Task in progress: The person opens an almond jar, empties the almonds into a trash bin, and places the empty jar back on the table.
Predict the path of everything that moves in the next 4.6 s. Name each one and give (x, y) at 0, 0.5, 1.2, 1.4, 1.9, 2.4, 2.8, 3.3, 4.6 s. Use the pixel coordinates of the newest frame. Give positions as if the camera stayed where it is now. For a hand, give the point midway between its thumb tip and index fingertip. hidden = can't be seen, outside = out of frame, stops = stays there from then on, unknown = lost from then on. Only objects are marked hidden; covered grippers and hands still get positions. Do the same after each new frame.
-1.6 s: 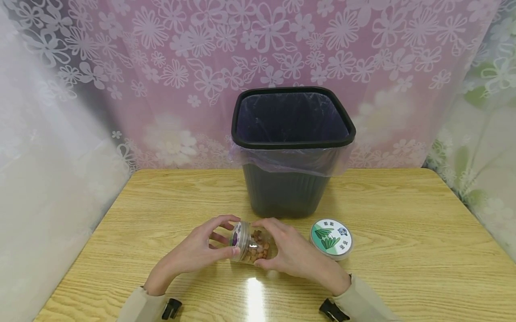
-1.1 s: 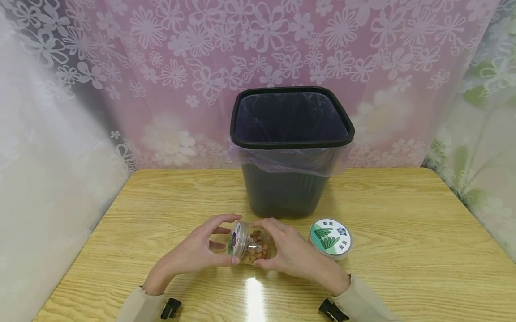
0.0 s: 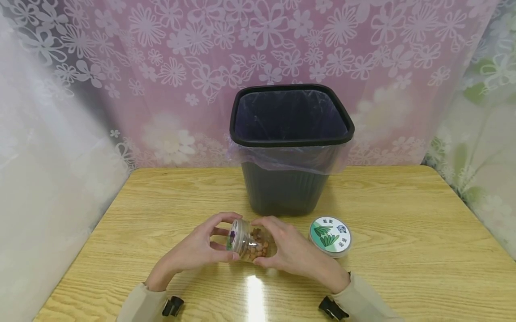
jar lid with purple flower label and white underside: (236, 239) (232, 238) (224, 238) (222, 237) (214, 236) (213, 236) (212, 236) (208, 239) (205, 239)
left hand: (244, 234) (242, 234) (235, 235) (234, 235) (225, 234) (223, 234) (221, 234) (219, 234) (213, 222)

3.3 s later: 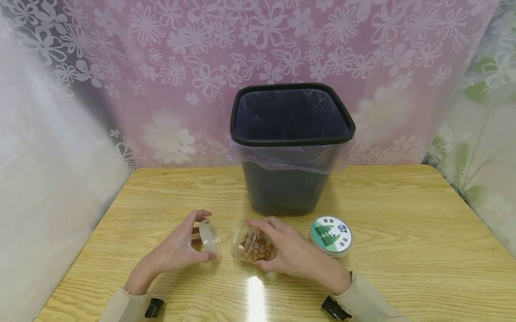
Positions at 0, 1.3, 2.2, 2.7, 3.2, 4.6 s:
clear plastic jar: (254, 242) (255, 244) (256, 244) (258, 242) (260, 238) (287, 216)
bunch of almonds: (256, 246) (257, 246) (259, 248) (260, 245) (259, 240) (283, 217)
left hand: (220, 234) (213, 222) (212, 213) (211, 213) (212, 213) (221, 214)
right hand: (256, 242) (258, 244) (261, 245) (263, 244) (267, 241) (303, 222)

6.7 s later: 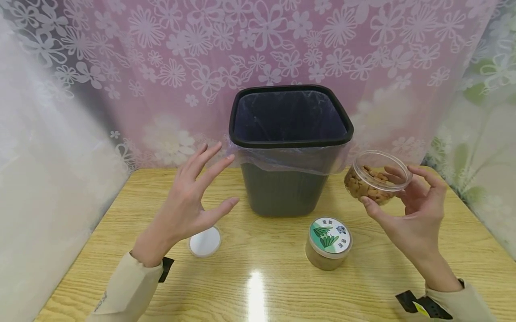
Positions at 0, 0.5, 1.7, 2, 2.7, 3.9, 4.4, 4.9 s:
clear plastic jar: (377, 178) (393, 161) (401, 117) (388, 105) (364, 96) (348, 93) stops
bunch of almonds: (370, 182) (385, 168) (397, 124) (386, 111) (363, 101) (341, 106) (341, 108) (337, 110)
left hand: (240, 179) (256, 165) (277, 153) (279, 154) (279, 155) (279, 155) (277, 159) (277, 160)
right hand: (392, 184) (407, 168) (411, 122) (403, 112) (371, 106) (352, 107) stops

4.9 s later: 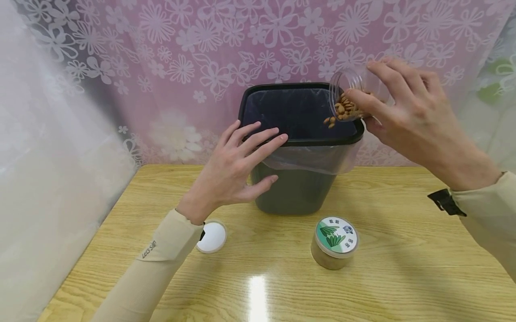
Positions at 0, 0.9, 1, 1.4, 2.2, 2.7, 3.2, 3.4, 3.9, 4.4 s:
clear plastic jar: (360, 93) (359, 92) (359, 93) (360, 92) (357, 94) (355, 94) (354, 94) (354, 94) (351, 95) (348, 97)
bunch of almonds: (348, 108) (350, 108) (349, 110) (346, 112) (353, 109) (361, 105) (333, 121) hidden hidden hidden

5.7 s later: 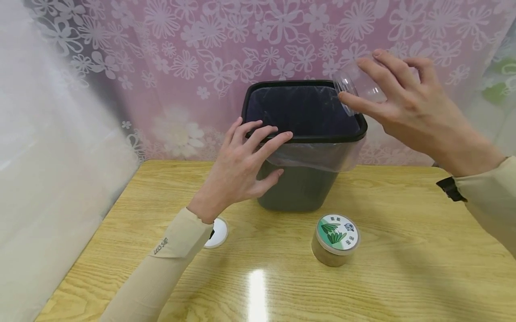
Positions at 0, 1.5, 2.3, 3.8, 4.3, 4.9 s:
clear plastic jar: (363, 86) (383, 94) (398, 107) hidden hidden (370, 178)
left hand: (291, 153) (277, 166) (274, 184) (270, 200) (269, 207) (268, 215)
right hand: (365, 101) (384, 106) (408, 120) unknown

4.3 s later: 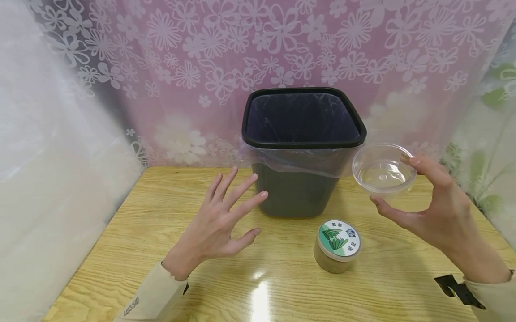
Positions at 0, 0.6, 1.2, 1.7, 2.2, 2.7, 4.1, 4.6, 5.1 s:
clear plastic jar: hidden (368, 184) (356, 194) (346, 200) (335, 204) (323, 209) (289, 225) (281, 229) (272, 235)
left hand: (269, 212) (268, 220) (269, 228) (265, 228) (257, 226) (249, 225) (230, 215) (226, 212) (220, 211)

